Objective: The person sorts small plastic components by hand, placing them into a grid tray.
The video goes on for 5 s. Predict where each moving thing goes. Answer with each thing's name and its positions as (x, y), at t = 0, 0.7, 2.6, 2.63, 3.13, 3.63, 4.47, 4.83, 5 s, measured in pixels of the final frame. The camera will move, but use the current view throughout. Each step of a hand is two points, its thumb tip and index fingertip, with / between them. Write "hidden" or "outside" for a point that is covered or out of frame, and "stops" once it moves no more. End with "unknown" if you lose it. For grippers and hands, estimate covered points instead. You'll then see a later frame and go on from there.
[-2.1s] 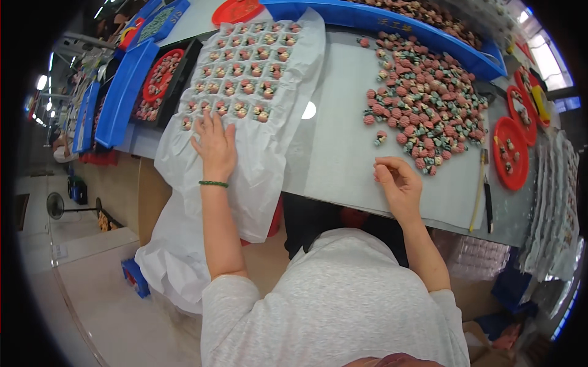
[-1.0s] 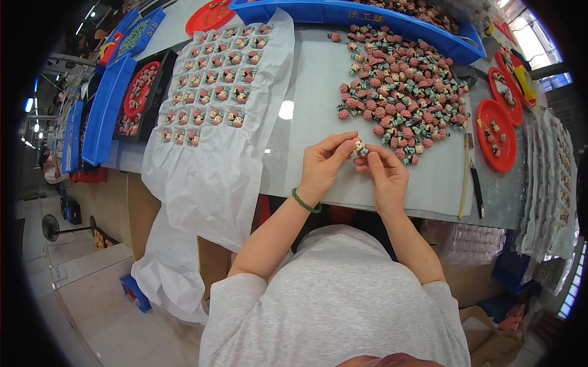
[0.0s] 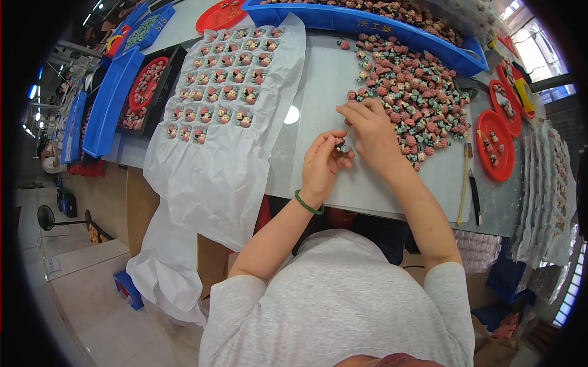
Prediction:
small pink and green figurine: (341, 146) hidden (363, 168) (360, 169) hidden hidden (215, 136) stops
small pink and green figurine: (349, 120) (359, 153) (369, 166) (366, 167) hidden hidden (218, 141) stops
small pink and green figurine: hidden hidden hidden hidden hidden hidden (362, 140) (368, 157) (364, 169)
left hand: (333, 137)/(345, 131) (353, 146)/(362, 145) (366, 172)/(366, 145) (364, 173)/(366, 147) (223, 136)/(214, 123) (244, 139)/(214, 125) (345, 147)/(346, 123) (348, 146)/(358, 142) (360, 158)/(371, 156)
right hand: (358, 126)/(344, 109) (369, 155)/(369, 139) (376, 163)/(373, 159) (378, 162)/(373, 160) (382, 159)/(370, 162) (354, 108)/(352, 89) (363, 139)/(360, 128) (377, 144)/(369, 132) (374, 153)/(365, 142)

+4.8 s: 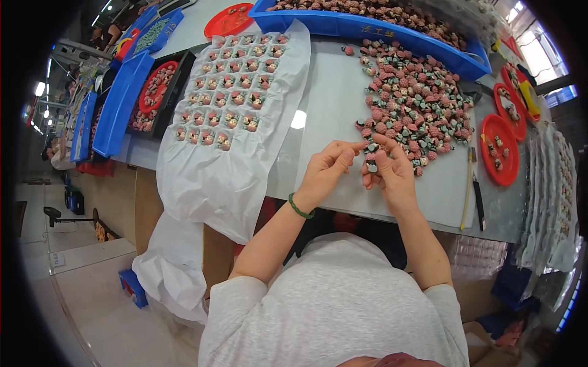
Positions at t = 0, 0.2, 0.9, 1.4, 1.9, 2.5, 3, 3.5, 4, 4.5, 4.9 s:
small pink and green figurine: (371, 163) (367, 175) (364, 171) (364, 167) (341, 174) (347, 174) (353, 175) (362, 168) (287, 139) (302, 158) (326, 173)
small pink and green figurine: (371, 148) (369, 152) (372, 150) (372, 150) (379, 145) (369, 180) (368, 174) (364, 180) (337, 183) (320, 174) (343, 179)
left hand: (351, 153)/(362, 149) (363, 164)/(375, 162) (357, 168)/(365, 159) (357, 164)/(360, 155) (343, 151)/(354, 148) (364, 170)/(369, 163) (356, 173)/(366, 152) (360, 179)/(363, 159) (293, 149)/(293, 132) (300, 162)/(297, 145) (321, 175)/(320, 158)
right hand: (380, 151)/(373, 138) (377, 159)/(369, 149) (372, 176)/(373, 165) (369, 181)/(378, 165) (379, 151)/(380, 139) (376, 181)/(376, 172) (374, 185)/(384, 165) (369, 176)/(370, 166) (353, 173)/(352, 167) (325, 179)/(323, 168) (338, 189)/(342, 173)

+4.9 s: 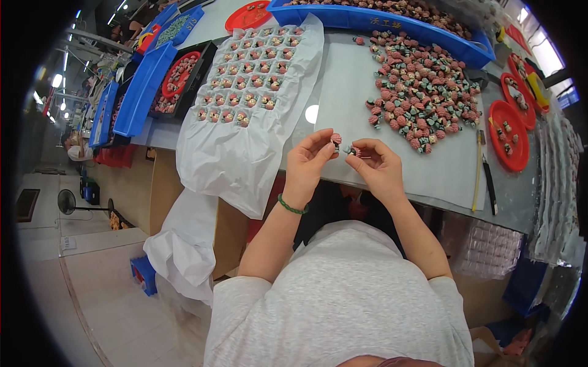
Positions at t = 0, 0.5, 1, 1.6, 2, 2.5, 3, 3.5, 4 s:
small pink and green figurine: (336, 141) (382, 157) (401, 157) (254, 125) (257, 122) (260, 118) stops
small pink and green figurine: (354, 151) (392, 166) (404, 167) (258, 123) (260, 123) stops
small pink and green figurine: hidden hidden hidden hidden (390, 133) (378, 134) (385, 141) (385, 139) (365, 126)
left hand: (332, 145)/(332, 131) (376, 160)/(374, 141) (394, 163)/(394, 147) (265, 127)/(255, 116) (285, 132)/(260, 114) (369, 134)/(372, 128) (379, 137)/(384, 133) (376, 137)/(385, 133) (356, 123)/(364, 119)
right hand: (349, 161)/(353, 145) (387, 174)/(393, 155) (394, 171)/(409, 164) (359, 171)/(363, 153) (382, 139)/(386, 126) (380, 142)/(383, 133) (389, 150)/(389, 145) (385, 153)/(396, 140) (381, 126)/(378, 115)

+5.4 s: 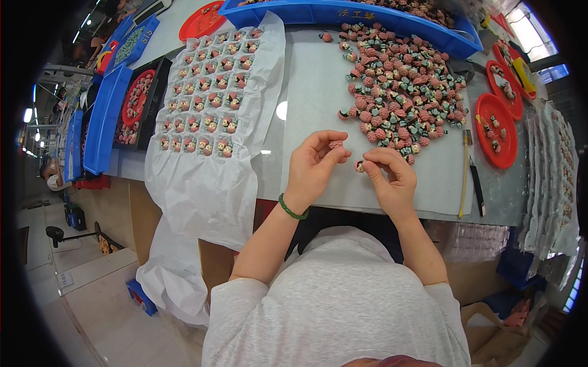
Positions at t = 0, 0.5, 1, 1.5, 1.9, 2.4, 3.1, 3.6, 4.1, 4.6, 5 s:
small pink and green figurine: (336, 145) (278, 145) (161, 161) stops
small pink and green figurine: (361, 166) (281, 143) (163, 163) stops
small pink and green figurine: (345, 114) (345, 114) (345, 114) (342, 131) (339, 145) (360, 158) (359, 158) (347, 157) (344, 156) (342, 155) (340, 155)
small pink and green figurine: hidden hidden hidden hidden hidden hidden hidden (366, 117) (361, 153) (361, 160) (358, 160)
left hand: (341, 149)/(341, 133) (289, 151)/(279, 125) (167, 162)/(159, 155) (165, 149)/(146, 148) (327, 142)/(337, 141) (354, 151)/(359, 145) (351, 151)/(360, 144) (339, 144)/(352, 140) (352, 144)/(362, 137) (354, 151)/(362, 148) (350, 163)/(358, 146)
right hand: (366, 167)/(367, 154) (373, 152)/(361, 149) (366, 158)/(358, 156) (348, 119)/(338, 108) (355, 157)/(344, 147) (369, 165)/(365, 158) (365, 170)/(376, 152) (375, 110)/(375, 98) (375, 152)/(366, 146) (366, 169)/(370, 154) (365, 170)/(378, 146)

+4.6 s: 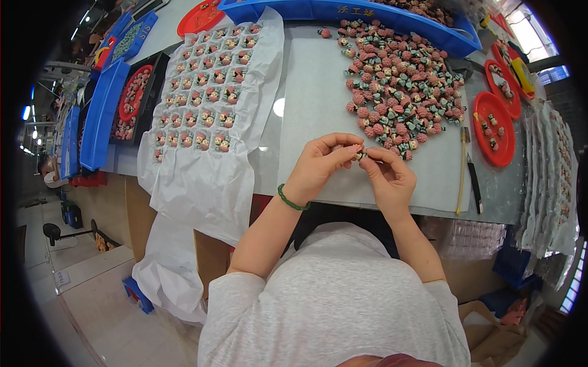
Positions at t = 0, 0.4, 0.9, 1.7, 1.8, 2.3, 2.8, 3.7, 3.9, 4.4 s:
small pink and green figurine: (341, 150) (339, 149) (338, 150) (344, 154) (344, 154) (353, 144) (287, 149) (186, 155) (168, 157) (168, 157)
small pink and green figurine: (360, 154) (357, 154) (361, 157) (362, 159) (361, 159) (364, 161) (290, 146) (187, 158) (169, 162) (169, 162)
small pink and green figurine: hidden hidden hidden hidden hidden hidden hidden (380, 126) (374, 118) (354, 148)
left hand: (353, 145)/(361, 143) (349, 157)/(358, 140) (352, 149)/(359, 140) (355, 150)/(363, 148) (356, 159)/(364, 150) (354, 153)/(356, 132) (301, 149)/(294, 124) (180, 156)/(164, 150) (210, 142)/(199, 128) (347, 149)/(356, 139)
right hand: (364, 164)/(369, 149) (364, 165)/(377, 141) (370, 163)/(373, 145) (366, 167)/(371, 151) (369, 166)/(377, 147) (368, 163)/(372, 152) (370, 151)/(354, 147) (374, 128)/(378, 115) (365, 120)/(367, 105) (364, 161)/(372, 145)

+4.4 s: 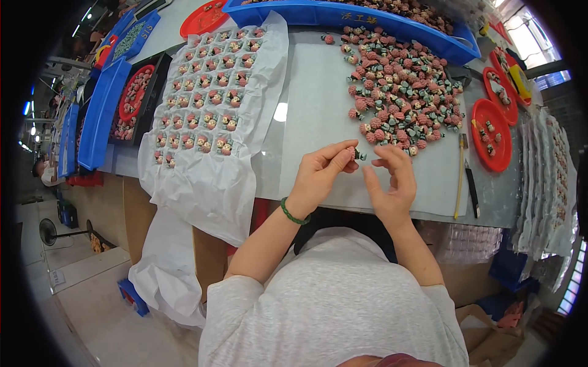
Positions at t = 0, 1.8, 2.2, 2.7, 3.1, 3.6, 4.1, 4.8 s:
small pink and green figurine: (356, 154) (337, 161) (339, 160) (344, 158) (347, 156) (346, 157) (359, 156) (182, 162)
small pink and green figurine: (355, 114) (354, 121) (360, 150) (362, 163) (363, 162) (363, 163) (361, 167) (186, 163)
left hand: (349, 154)/(358, 145) (340, 139)/(348, 134) (352, 143)/(358, 143) (356, 148)/(365, 155) (357, 159)/(364, 148) (356, 159)/(364, 147) (357, 162)/(363, 145) (193, 166)/(182, 152)
right hand: (366, 167)/(374, 151) (364, 131)/(358, 114) (360, 161)/(362, 141) (371, 168)/(367, 160) (370, 175)/(377, 155) (368, 176)/(378, 156) (367, 163)/(368, 154) (370, 158)/(356, 157)

